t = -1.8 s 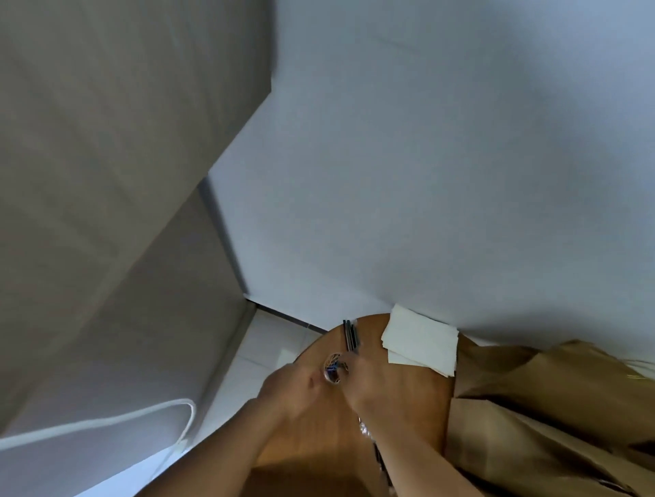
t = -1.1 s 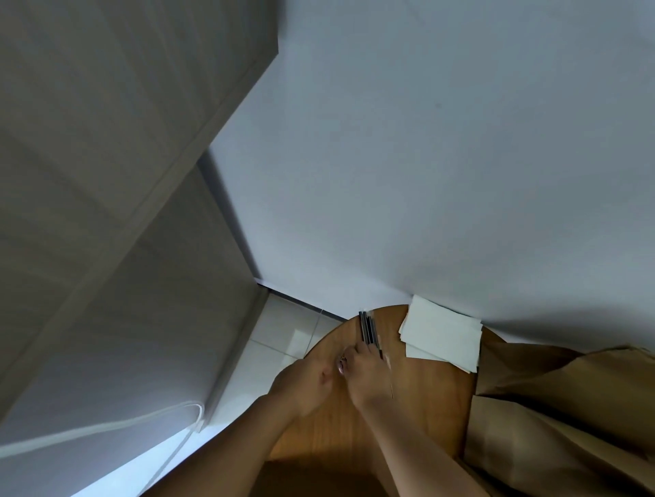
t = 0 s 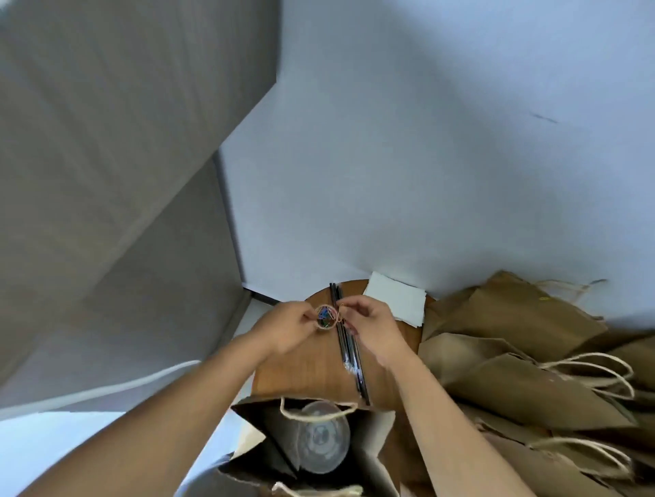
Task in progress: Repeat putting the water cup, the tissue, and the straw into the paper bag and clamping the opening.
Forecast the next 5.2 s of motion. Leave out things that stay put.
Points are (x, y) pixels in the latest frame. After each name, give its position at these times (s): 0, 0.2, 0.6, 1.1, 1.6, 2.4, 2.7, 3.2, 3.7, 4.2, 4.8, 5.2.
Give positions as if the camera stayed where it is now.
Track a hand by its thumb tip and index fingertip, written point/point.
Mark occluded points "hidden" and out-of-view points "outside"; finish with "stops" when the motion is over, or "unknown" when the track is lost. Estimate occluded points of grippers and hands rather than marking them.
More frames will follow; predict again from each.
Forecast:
brown paper bag with handles: (312, 451) (312, 451) (312, 451) (311, 421) (309, 426) (308, 428) (308, 428) (311, 430) (314, 433) outside outside outside
yellow paper clip: (340, 317) (358, 383) outside outside hidden hidden hidden hidden (319, 462) outside outside outside
left hand: (315, 321)/(318, 317) (307, 343)/(312, 337) (255, 462)/(273, 375) (299, 466)/(290, 363) (302, 440)/(301, 435) (308, 429)/(317, 435) (307, 428)/(305, 435) (310, 420)/(315, 423) (306, 431)/(298, 439) outside outside outside
right hand: (341, 308)/(334, 305) (359, 348)/(349, 346) (388, 463)/(378, 471) (350, 496)/outside (331, 476)/(326, 464) (324, 419)/(316, 412) (327, 413)/(319, 404) (323, 474)/(323, 428) (359, 451)/(366, 429) outside outside outside

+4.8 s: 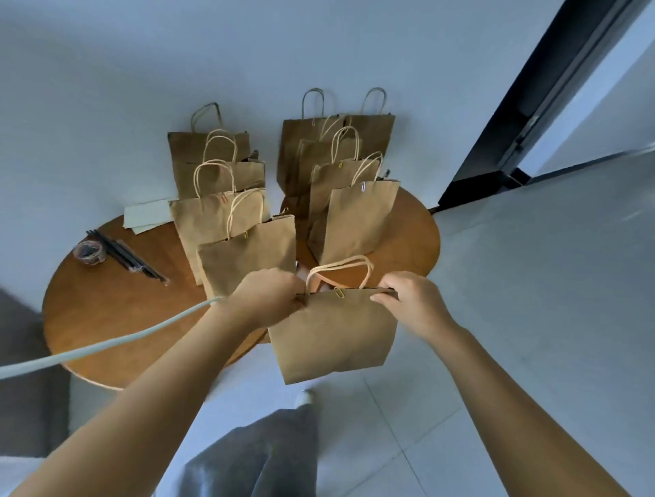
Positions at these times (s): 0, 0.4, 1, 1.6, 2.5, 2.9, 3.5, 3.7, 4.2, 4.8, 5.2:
brown paper bag with handles: (333, 333) (404, 273) (429, 221) (380, 177) (375, 171) (383, 163) (383, 163) hidden hidden hidden hidden
yellow paper clip: (339, 293) (427, 214) (459, 159) (411, 121) (411, 110) (432, 109) hidden hidden hidden hidden hidden
left hand: (308, 296)/(302, 288) (398, 223)/(393, 226) (436, 169)/(434, 175) (381, 136)/(379, 139) (382, 129)/(375, 122) (378, 143)/(369, 140) (243, 229)/(234, 231) (130, 231)/(114, 227) outside unknown
right hand: (373, 295)/(385, 298) (449, 218)/(462, 219) (466, 167)/(477, 164) (411, 134)/(415, 135) (406, 137)/(403, 132) (393, 138)/(387, 142) (261, 199)/(248, 203) (154, 206)/(151, 212) outside unknown

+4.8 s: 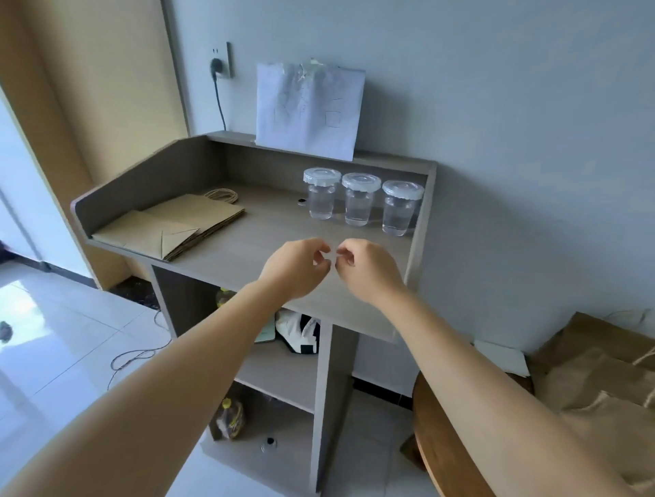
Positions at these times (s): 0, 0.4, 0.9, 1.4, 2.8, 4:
brown paper bag with handles: (169, 224) (169, 224) (164, 224) (155, 218) (206, 335) (265, 427)
left hand: (327, 255)/(329, 245) (245, 243)/(243, 229) (195, 239)/(196, 230) (182, 226)/(174, 224) (215, 324)/(200, 305) (261, 411)/(256, 426)
right hand: (342, 253)/(338, 250) (259, 234)/(258, 228) (217, 226)/(219, 225) (180, 207)/(189, 218) (252, 295)/(261, 303) (284, 419)/(296, 407)

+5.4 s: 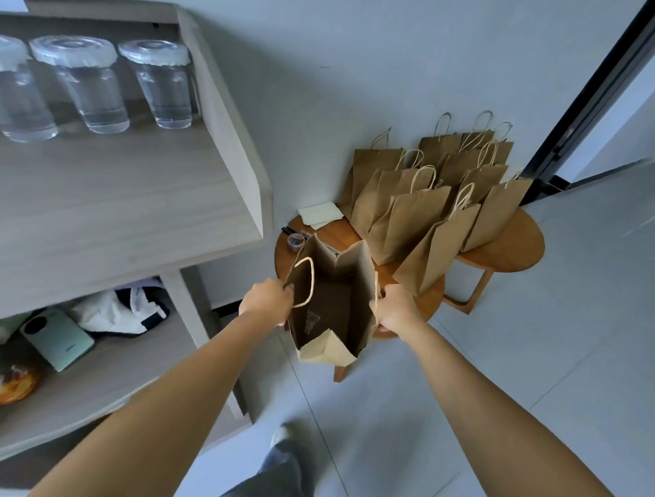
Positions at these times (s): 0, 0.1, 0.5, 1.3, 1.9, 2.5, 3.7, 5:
brown paper bag with handles: (331, 302) (330, 285) (328, 258) (336, 258) (329, 254) (329, 254) (329, 254) (340, 258)
clear lidded water cup: (164, 84) (164, 84) (164, 84) (164, 84) (164, 84) (165, 88) (182, 150) (373, 240)
left hand: (287, 280)/(287, 300) (287, 268)/(288, 283) (299, 242)/(294, 258) (327, 217)/(321, 234) (269, 41)/(270, 56) (145, 87)/(138, 93) (202, 150)/(156, 145) (360, 257)/(359, 248)
right hand: (371, 298)/(374, 297) (365, 280)/(367, 277) (355, 248)/(355, 251) (360, 202)/(355, 209) (283, 60)/(301, 73) (144, 41)/(151, 45) (129, 109)/(141, 97) (384, 236)/(370, 192)

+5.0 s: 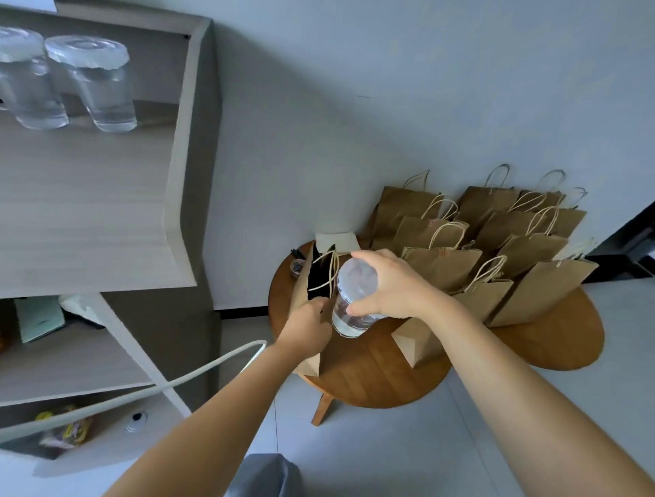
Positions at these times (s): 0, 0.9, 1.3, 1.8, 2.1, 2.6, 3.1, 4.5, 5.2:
brown paper bag with handles: (315, 307) (308, 299) (316, 313) (334, 297) (335, 296) (337, 307) (326, 300) (334, 320) (334, 320)
clear lidded water cup: (357, 297) (378, 218) (345, 238) (360, 260) (346, 282) (329, 310) (332, 289) hidden hidden
left hand: (326, 317)/(333, 304) (344, 292)/(310, 279) (347, 309)/(296, 271) (351, 303)/(318, 255) (353, 296)/(323, 252) (347, 305)/(316, 255) (344, 293)/(309, 248) (307, 245)/(308, 246) (312, 248)/(312, 249)
right hand: (348, 305)/(351, 247) (380, 227)/(367, 179) (345, 245)/(332, 204) (359, 275)/(347, 238) (348, 298)/(331, 264) (333, 316)/(318, 292) (326, 287)/(318, 273) (334, 251)/(326, 244) (327, 237)/(329, 244)

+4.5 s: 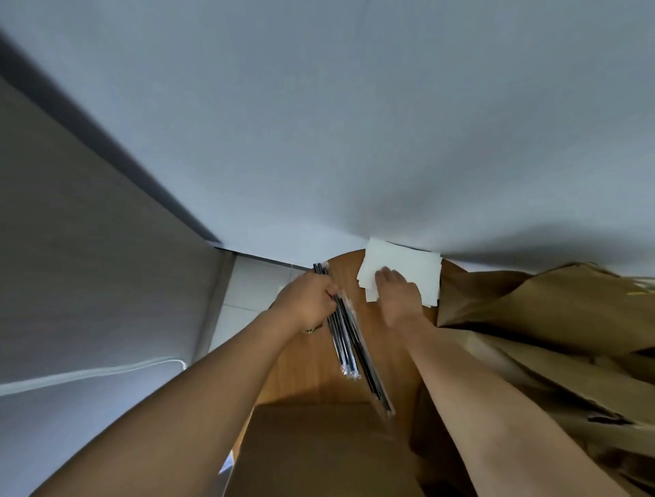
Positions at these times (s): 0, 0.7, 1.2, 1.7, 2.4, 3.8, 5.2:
white tissue: (402, 268) (394, 267) (325, 315) (313, 320) (410, 400) outside hidden
black wrapped straw: hidden hidden hidden (360, 346) (415, 392) outside hidden
left hand: (330, 299)/(334, 291) (338, 305)/(339, 300) (338, 310)/(333, 294) (326, 311)/(316, 300) (415, 403)/(436, 414) outside outside
right hand: (386, 294)/(379, 267) (381, 274)/(382, 279) (363, 290)/(358, 301) (360, 330)/(353, 335) (406, 376)/(440, 340) outside outside

